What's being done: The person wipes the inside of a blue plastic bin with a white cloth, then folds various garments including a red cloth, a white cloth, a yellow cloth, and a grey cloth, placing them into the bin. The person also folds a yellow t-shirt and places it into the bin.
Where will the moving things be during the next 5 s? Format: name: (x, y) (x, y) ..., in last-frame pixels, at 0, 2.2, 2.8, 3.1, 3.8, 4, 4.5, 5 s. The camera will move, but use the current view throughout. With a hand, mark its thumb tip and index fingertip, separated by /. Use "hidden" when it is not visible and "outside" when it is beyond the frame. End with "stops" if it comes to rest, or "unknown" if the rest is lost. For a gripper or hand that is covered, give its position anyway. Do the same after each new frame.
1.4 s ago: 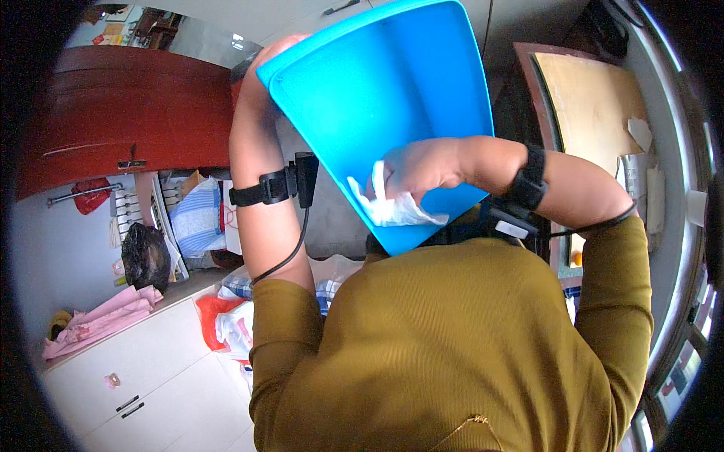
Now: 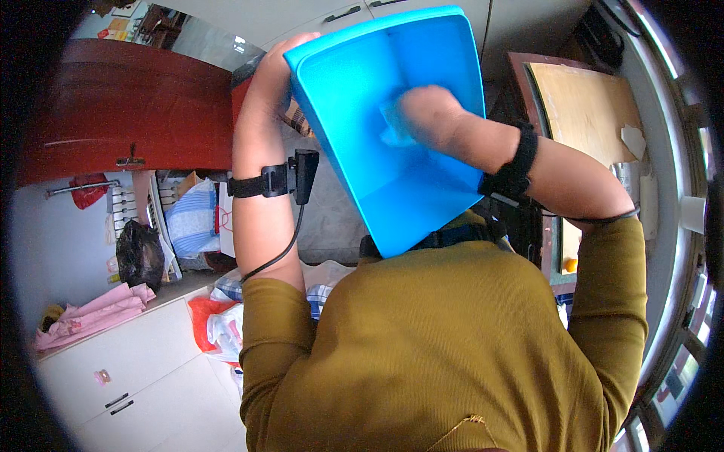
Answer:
blue plastic bin: (390, 122) (407, 143) (405, 137) (399, 130) (399, 130) (399, 128) (400, 137) (401, 125)
white wiping cloth: (396, 124) (419, 131) (412, 184) (419, 206) (435, 156) (460, 163) (389, 37) (525, 19)
left hand: (309, 39)/(326, 43) (362, 36)/(374, 45) (352, 37)/(363, 44) (333, 39)/(341, 45) (334, 40)/(348, 56) (327, 40)/(342, 53) (338, 35)/(350, 51) (331, 34)/(344, 45)
right hand: (404, 131)/(409, 123) (414, 145)/(405, 136) (429, 188)/(424, 185) (418, 198)/(413, 202) (447, 161)/(438, 153) (458, 142)/(445, 145) (408, 43)/(375, 12) (504, 23)/(496, 12)

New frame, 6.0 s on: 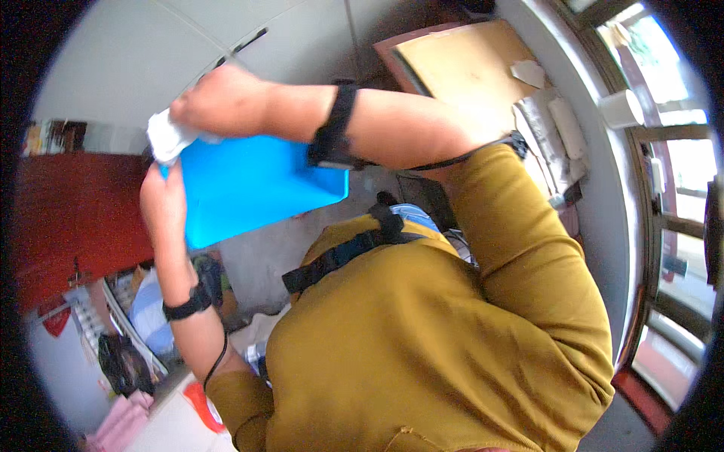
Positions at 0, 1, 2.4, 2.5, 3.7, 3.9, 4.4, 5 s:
blue plastic bin: (255, 181) (213, 161) (166, 154) (165, 157) (180, 172) (198, 187) (216, 231) (211, 215)
white wiping cloth: (170, 133) (255, 47) (191, 194) (186, 197) (220, 231) (216, 222) (172, 185) (164, 241)
left hand: (175, 154)/(168, 159) (152, 223)/(152, 218) (131, 233)/(128, 228) (130, 237)/(129, 234) (154, 235)/(145, 232) (164, 220)/(139, 222) (149, 216)/(172, 214) (137, 255)/(170, 245)
right hand: (191, 120)/(193, 113) (261, 55)/(257, 59) (198, 232)/(173, 217) (198, 228)/(173, 217) (233, 207)/(215, 215) (233, 208)/(217, 211) (187, 190)/(187, 192) (186, 249)/(177, 239)

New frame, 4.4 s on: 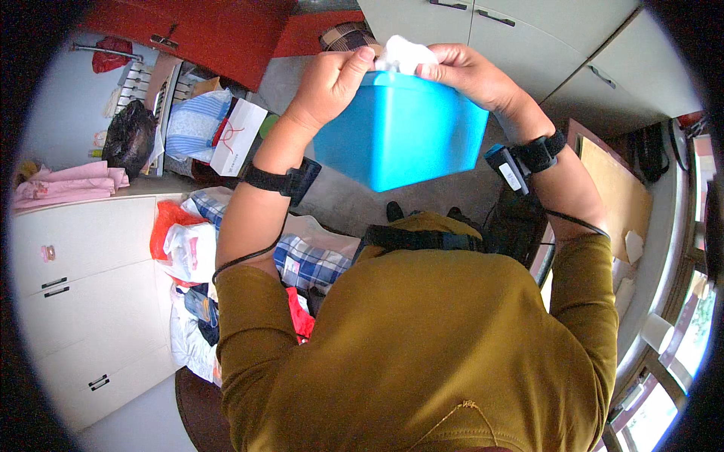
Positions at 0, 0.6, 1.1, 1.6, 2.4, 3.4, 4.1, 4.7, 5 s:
blue plastic bin: (402, 127) (404, 110) (338, 129) (246, 251) (207, 313) (244, 334) (224, 322) (228, 326) (226, 317)
white wiping cloth: (405, 55) (354, 83) (308, 121) (216, 249) (198, 304) (233, 320) (207, 307) (207, 326) (213, 341)
left hand: (370, 52)/(370, 72) (301, 64)/(332, 89) (271, 120)/(296, 132) (231, 254)/(233, 247) (222, 325)/(213, 328) (248, 321)/(240, 320) (246, 331)/(236, 331) (226, 345)/(224, 342) (216, 344)/(218, 340)
right hand: (420, 75)/(406, 74) (369, 112)/(370, 96) (330, 125)/(312, 118) (224, 235)/(206, 256) (196, 293)/(197, 315) (230, 305)/(228, 324) (208, 300)/(205, 311) (202, 315)/(206, 322) (209, 334)/(212, 342)

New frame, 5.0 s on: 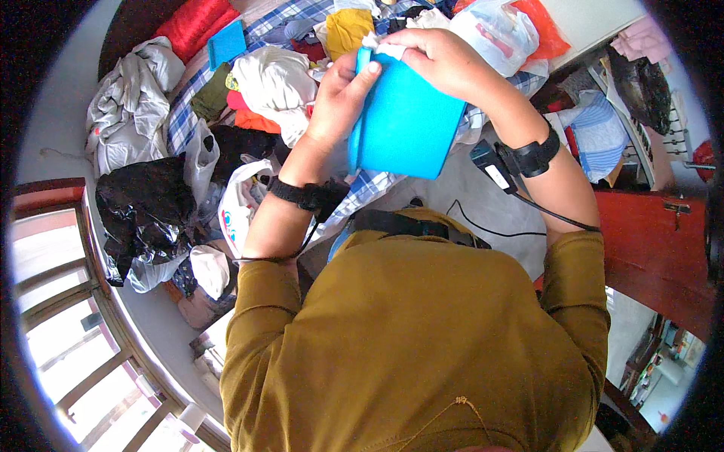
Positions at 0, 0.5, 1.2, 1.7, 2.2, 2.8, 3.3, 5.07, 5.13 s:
blue plastic bin: (407, 113) (418, 95) (390, 67) (412, 64) (406, 106) (403, 84) (409, 52) (437, 28) (442, 30)
white wiping cloth: (385, 47) (413, 28) (419, 120) (427, 66) (411, 100) (493, 71) (435, 91) (497, 104) (506, 102)
left hand: (378, 65)/(382, 61) (370, 37)/(391, 37) (318, 34)/(335, 31) (334, 29)/(355, 25) (370, 60)/(387, 70) (335, 48)/(362, 47) (330, 35)/(361, 28) (325, 27)/(377, 1) (331, 28)/(384, 3)
right hand: (399, 53)/(383, 42) (411, 60)/(404, 44) (417, 151)/(412, 140) (434, 96)/(432, 83) (389, 122)/(375, 89) (488, 84)/(483, 69) (432, 122)/(425, 111) (486, 105)/(499, 84) (491, 102)/(505, 81)

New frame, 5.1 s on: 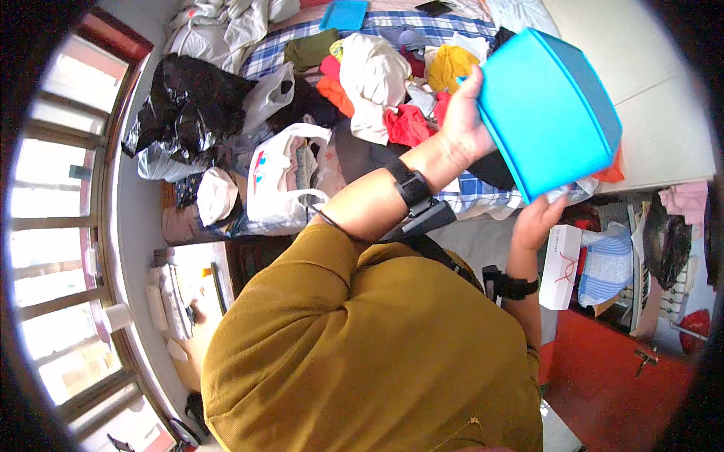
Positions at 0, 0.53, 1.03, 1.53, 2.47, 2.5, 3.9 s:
blue plastic bin: (547, 115) (547, 170) (536, 203) (526, 205) (552, 190) (553, 189) (519, 168)
white wiping cloth: (557, 194) (572, 189) (584, 184) (594, 181) (551, 203) (549, 209) (562, 185)
left hand: (474, 62)/(517, 70) (506, 107)/(530, 121) (534, 197)/(519, 198) (527, 247)/(507, 224) (544, 220)/(535, 211) (544, 216)/(536, 207) (477, 110)/(482, 116)
right hand: (546, 188)/(564, 179) (578, 200)/(579, 189) (594, 191)/(584, 185) (591, 183)/(588, 174) (560, 226)/(559, 211) (558, 233)/(557, 218) (571, 196)/(571, 178)

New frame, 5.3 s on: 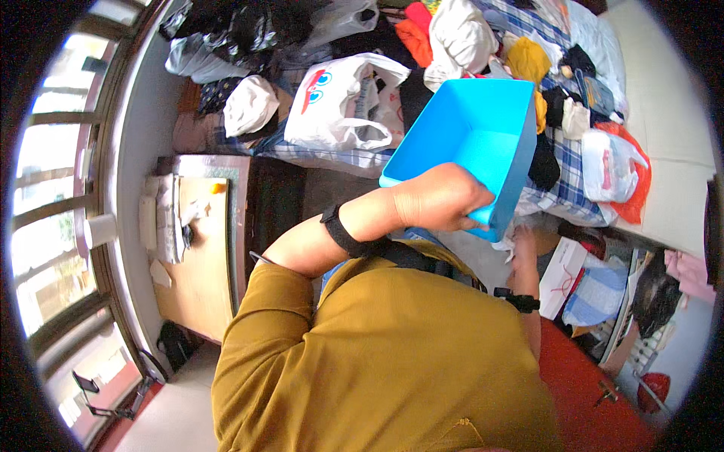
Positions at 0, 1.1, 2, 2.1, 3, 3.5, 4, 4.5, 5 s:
blue plastic bin: (469, 149) (357, 166) (488, 162) (511, 177) (574, 251) (572, 185) (579, 171) (580, 171) (565, 168)
white wiping cloth: (509, 240) (258, 181) (212, 255) (212, 255) hidden hidden hidden hidden hidden
black garment: (544, 163) (544, 163) (544, 163) (544, 163) (544, 163) (544, 163) (544, 163) (537, 153) (525, 161)
left hand: (476, 231)/(466, 207) (399, 218)/(400, 214) (472, 243)/(476, 241) (488, 252)/(491, 251) (494, 206)/(490, 193) (489, 170)/(479, 162) (520, 168)/(504, 178) (524, 164)/(511, 161) (507, 174)/(492, 166)
right hand: (520, 225)/(517, 221) (247, 192)/(246, 185) (526, 195)/(533, 185) (524, 221)/(530, 205) (576, 282)/(576, 274) (588, 212)/(589, 205) (600, 190)/(600, 180) (602, 188)/(600, 180) (584, 184)/(585, 175)

